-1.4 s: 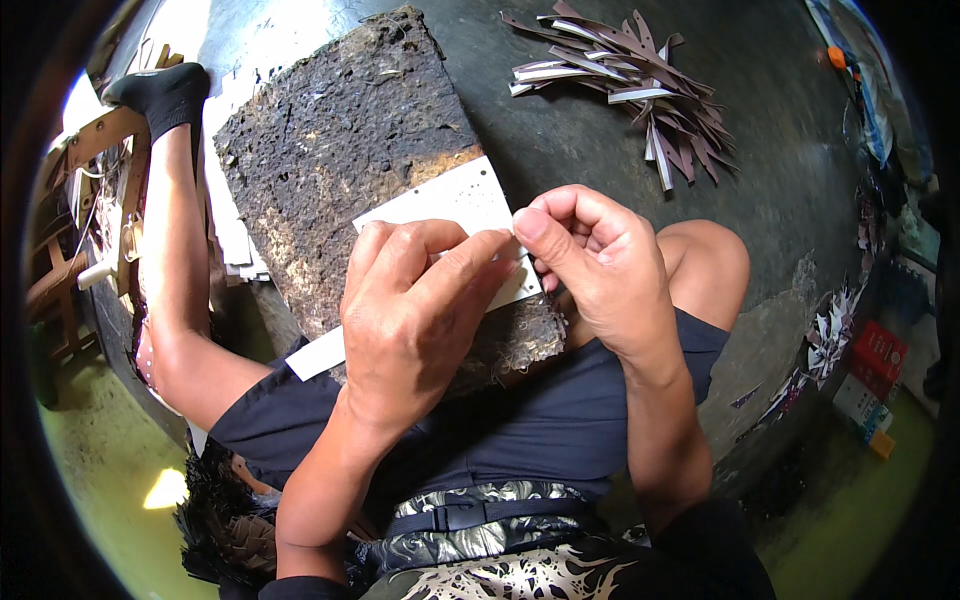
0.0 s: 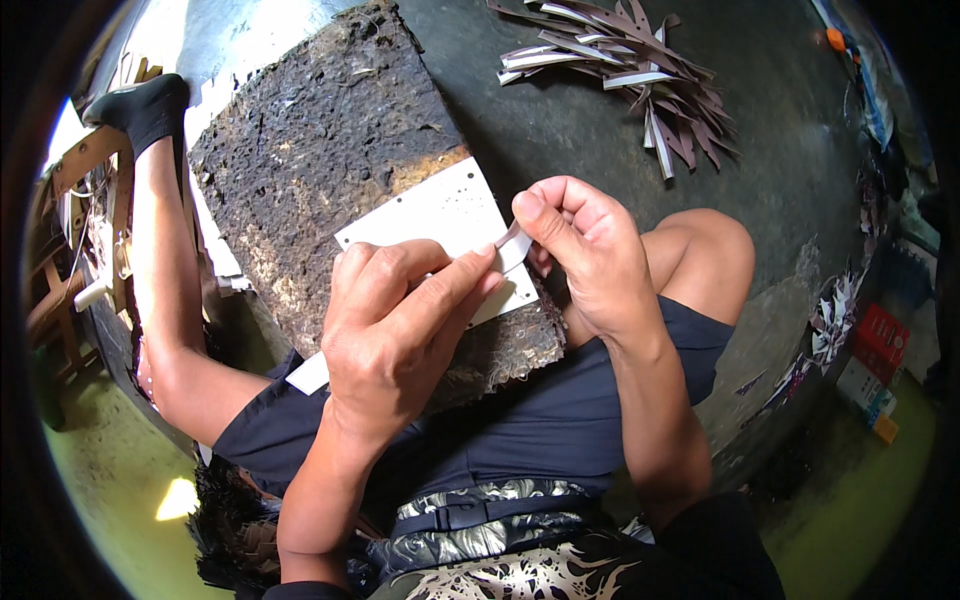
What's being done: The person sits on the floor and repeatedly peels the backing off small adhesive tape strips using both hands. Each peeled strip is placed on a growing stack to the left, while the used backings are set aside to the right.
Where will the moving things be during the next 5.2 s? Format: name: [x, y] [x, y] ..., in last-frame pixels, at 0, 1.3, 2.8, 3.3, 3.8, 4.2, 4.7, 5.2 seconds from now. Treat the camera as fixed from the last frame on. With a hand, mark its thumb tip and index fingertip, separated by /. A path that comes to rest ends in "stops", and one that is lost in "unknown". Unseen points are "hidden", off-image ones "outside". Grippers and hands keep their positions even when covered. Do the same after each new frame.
white and brown strip: [502, 255] [517, 251] [546, 216] [552, 211] [512, 373] [460, 301] [480, 256] [306, 332]
right hand: [518, 194]/[511, 214] [537, 168]/[546, 189] [531, 202]/[575, 150] [538, 194]/[578, 156] [478, 408]/[442, 349] [510, 253]/[514, 235] [508, 245]/[504, 227] [504, 219]/[499, 221]

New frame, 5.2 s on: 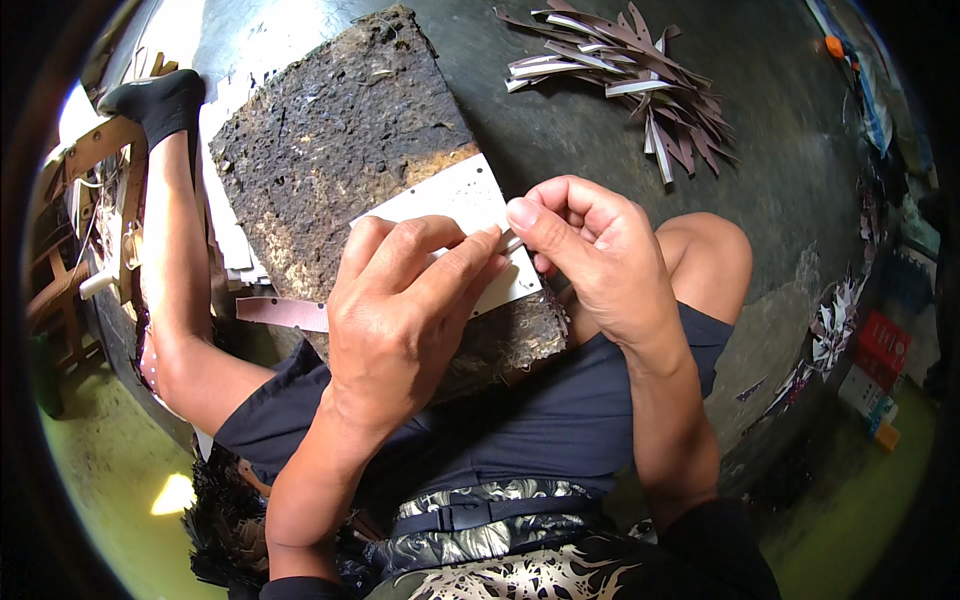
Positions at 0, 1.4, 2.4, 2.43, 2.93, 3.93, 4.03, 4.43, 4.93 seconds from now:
white and brown strip: [318, 316] [511, 241] [514, 240] [514, 240] [516, 239] [530, 226] [538, 219] [554, 209] [553, 207]
right hand: [511, 214]/[506, 217] [524, 199]/[512, 211] [530, 191]/[529, 207] [529, 191]/[528, 207] [530, 191]/[531, 206] [563, 176]/[572, 181] [572, 168]/[583, 172] [539, 205]/[587, 137] [540, 197]/[579, 154]

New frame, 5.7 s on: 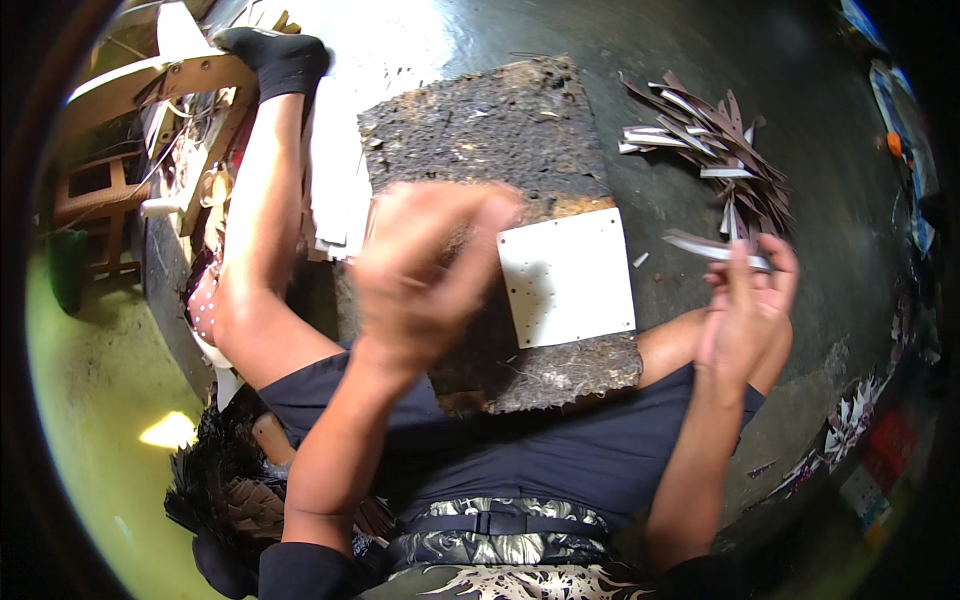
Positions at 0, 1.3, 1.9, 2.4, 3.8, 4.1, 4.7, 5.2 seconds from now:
white and brown strip: [717, 250] [734, 173] stops
bunch of white strips: [339, 172] [369, 157] [356, 165] [303, 159] [485, 140] [481, 147] stops
white and brown strip: hidden hidden hidden hidden hidden hidden [426, 163] [334, 202]
white and brown strip: hidden hidden hidden hidden [517, 195] [497, 178] stops
left hand: [480, 220]/[479, 207] [387, 162]/[348, 150] [364, 156]/[351, 146] [288, 145]/[291, 127] [488, 128]/[456, 60] [445, 64]/[391, 70] [440, 208]/[421, 187] [348, 209]/[354, 203]
right hand: [736, 245]/[759, 235] [725, 200]/[757, 178] [721, 199]/[744, 177] [716, 201]/[740, 176] [637, 242]/[648, 205] [459, 246]/[442, 214] [492, 216]/[480, 188] [479, 225]/[462, 200]

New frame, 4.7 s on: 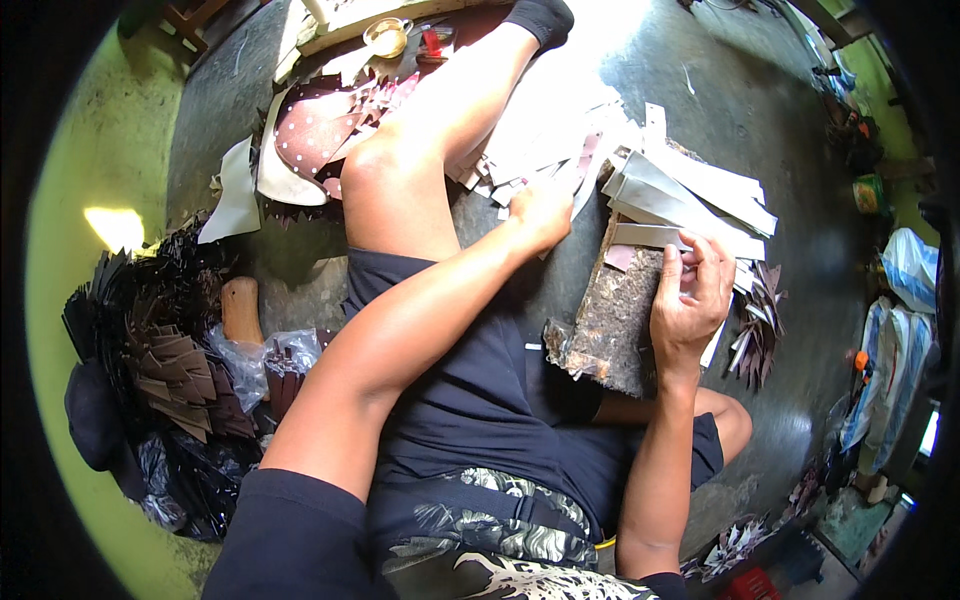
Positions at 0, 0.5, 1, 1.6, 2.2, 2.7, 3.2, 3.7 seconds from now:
white and brown strip: [578, 172] [529, 146] [779, 219] [642, 303] [643, 310] [656, 318] [660, 321] [663, 326]
left hand: [564, 212]/[556, 185] [542, 161]/[540, 160] [740, 218]/[760, 138] [584, 279]/[594, 249] [693, 337]/[706, 326] [687, 337]/[708, 328] stops
right hand: [669, 251]/[683, 232] [665, 251]/[676, 232] [603, 344]/[605, 327] [720, 341]/[719, 324] [705, 335]/[702, 329] [712, 326]/[700, 326] [711, 325]/[696, 330] [707, 320]/[695, 328]

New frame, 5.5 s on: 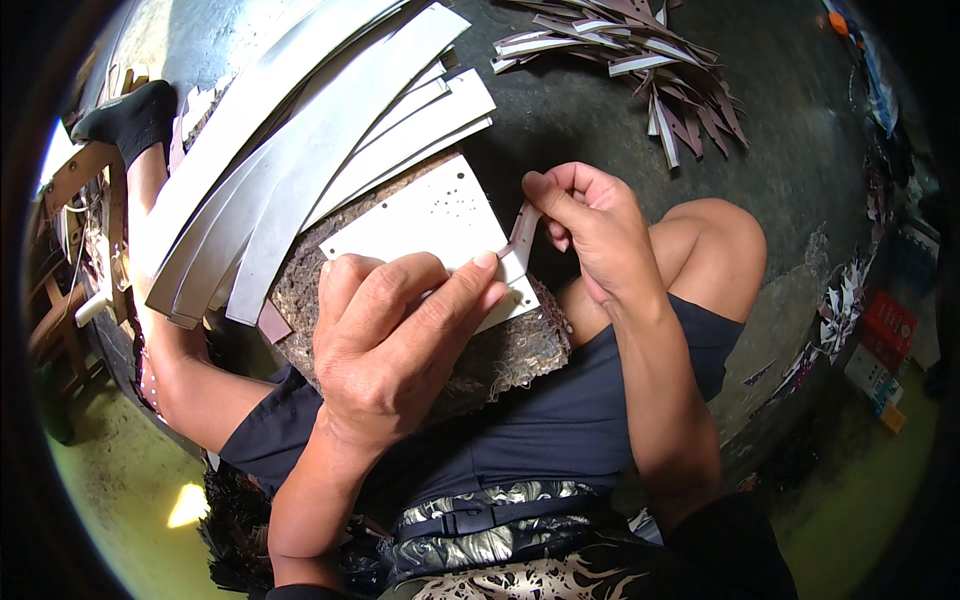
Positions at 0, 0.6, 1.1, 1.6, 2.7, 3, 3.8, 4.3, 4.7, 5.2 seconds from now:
white and brown strip: [513, 258] [518, 252] [525, 239] [557, 223] [567, 208] [535, 386] [324, 378] [328, 375] [332, 370] [503, 261]
left hand: [478, 297]/[486, 259] [480, 298]/[489, 260] [485, 296]/[490, 262] [490, 290]/[488, 266] [499, 275]/[506, 250] [488, 363]/[473, 268] [489, 287]/[486, 256] [485, 293]/[485, 264] [490, 289]/[491, 260] [486, 294]/[478, 268]
right hand: [522, 174]/[528, 192] [533, 168]/[545, 181] [549, 154]/[564, 167] [611, 116]/[592, 117] [560, 177]/[610, 137] [516, 404]/[486, 304] [511, 245]/[504, 232] [505, 219]/[500, 229] [507, 208]/[502, 226] [512, 205]/[504, 222]

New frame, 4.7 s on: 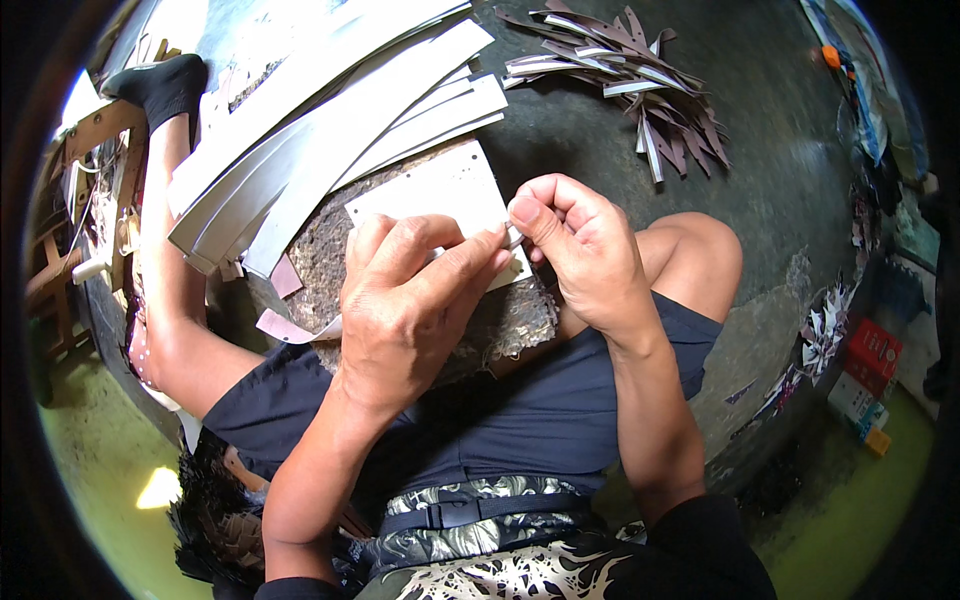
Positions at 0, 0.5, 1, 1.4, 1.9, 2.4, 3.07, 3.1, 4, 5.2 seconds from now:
white and brown strip: [336, 327] [504, 239] [509, 236] [512, 233] [514, 230] [521, 220] [533, 217] [530, 222] [572, 201] [639, 87]
white and brown strip: [350, 135] [350, 135] [350, 135] [350, 135] [350, 135] [350, 135] [350, 135] [350, 135] [350, 135] [390, 291]
left hand: [489, 266]/[493, 236] [485, 270]/[481, 241] [484, 273]/[482, 242] [486, 275]/[484, 244] [485, 274]/[483, 243] [487, 275]/[486, 244] [484, 268]/[484, 244] [484, 269]/[484, 244] [510, 242]/[505, 224] [457, 288]/[447, 241]
right hand: [510, 194]/[503, 213] [514, 193]/[506, 210] [520, 187]/[515, 199] [524, 174]/[524, 190] [525, 170]/[533, 183] [542, 162]/[549, 172] [577, 166]/[583, 136] [554, 191]/[580, 137] [563, 179]/[597, 153] [488, 245]/[495, 230]

